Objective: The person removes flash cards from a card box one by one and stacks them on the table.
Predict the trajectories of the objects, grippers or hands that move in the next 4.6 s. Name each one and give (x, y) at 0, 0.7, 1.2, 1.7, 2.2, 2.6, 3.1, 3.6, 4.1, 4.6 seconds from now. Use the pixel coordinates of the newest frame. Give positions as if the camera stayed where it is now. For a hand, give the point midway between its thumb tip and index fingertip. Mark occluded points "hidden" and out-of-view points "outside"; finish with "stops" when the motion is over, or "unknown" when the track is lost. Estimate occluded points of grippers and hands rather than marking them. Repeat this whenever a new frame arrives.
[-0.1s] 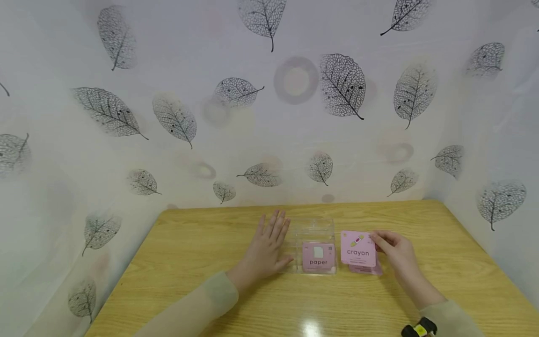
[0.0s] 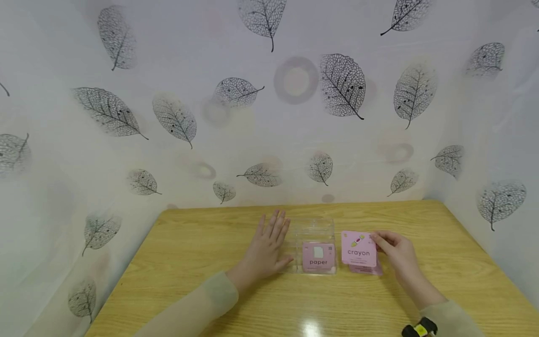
pink crayon flash card: (359, 249) (364, 252) (365, 254) (366, 255) (367, 257) (369, 258) (368, 258) (363, 262) stops
right hand: (372, 236) (375, 240) (377, 241) (378, 241) (378, 243) (380, 243) (380, 244) (380, 244) (380, 242) (377, 241)

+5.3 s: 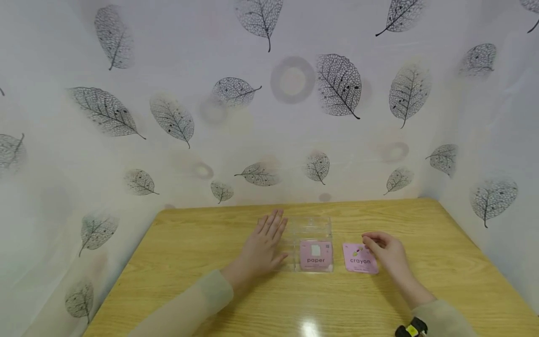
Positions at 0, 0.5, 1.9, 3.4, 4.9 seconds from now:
right hand: (364, 239) (354, 239) (337, 241) (328, 244) (328, 245)

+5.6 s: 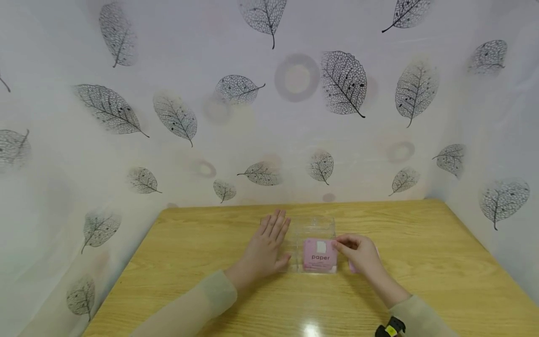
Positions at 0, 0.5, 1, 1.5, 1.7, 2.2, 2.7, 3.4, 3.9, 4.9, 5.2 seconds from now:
pink paper flash card: (320, 254) (321, 250) (324, 246) (329, 242) (331, 240) (337, 239) (344, 240) (354, 241) (360, 245) (366, 254) (365, 255)
right hand: (333, 244) (336, 240) (340, 237) (344, 234) (346, 233) (352, 231) (357, 228) (367, 228) (373, 232) (377, 241) (376, 242)

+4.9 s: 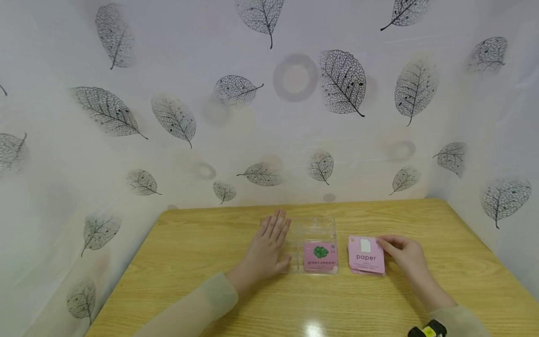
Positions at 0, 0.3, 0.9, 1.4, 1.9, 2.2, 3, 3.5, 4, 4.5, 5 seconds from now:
pink paper flash card: (366, 254) (367, 254) (366, 254) (366, 254) (366, 256) (357, 262) stops
right hand: (378, 241) (377, 242) (377, 242) (379, 242) (378, 243) (379, 242) (375, 241) (371, 241) (365, 241) (357, 241) (348, 242)

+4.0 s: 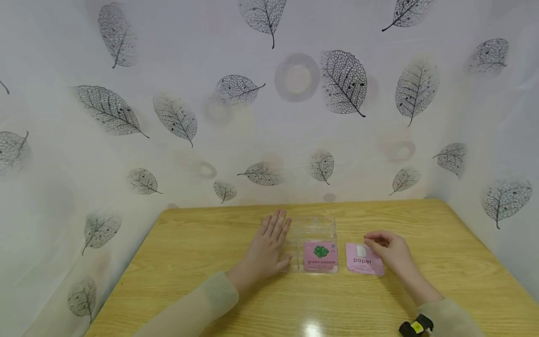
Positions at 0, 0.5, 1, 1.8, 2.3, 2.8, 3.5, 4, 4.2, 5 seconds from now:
right hand: (365, 241) (357, 241) (349, 242) (339, 246) (336, 248) stops

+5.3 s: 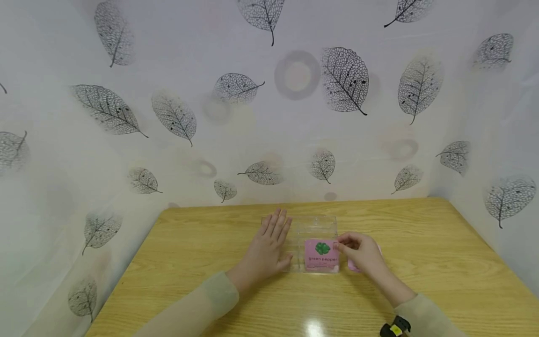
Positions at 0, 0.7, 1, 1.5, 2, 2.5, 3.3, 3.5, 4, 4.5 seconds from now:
pink green pepper flash card: (323, 254) (322, 249) (324, 247) (326, 247) (329, 246) (334, 246) (340, 246) (342, 246) (348, 247) (354, 245)
right hand: (335, 246) (336, 241) (337, 239) (340, 237) (342, 235) (346, 234) (353, 234) (355, 233) (361, 234) (367, 233)

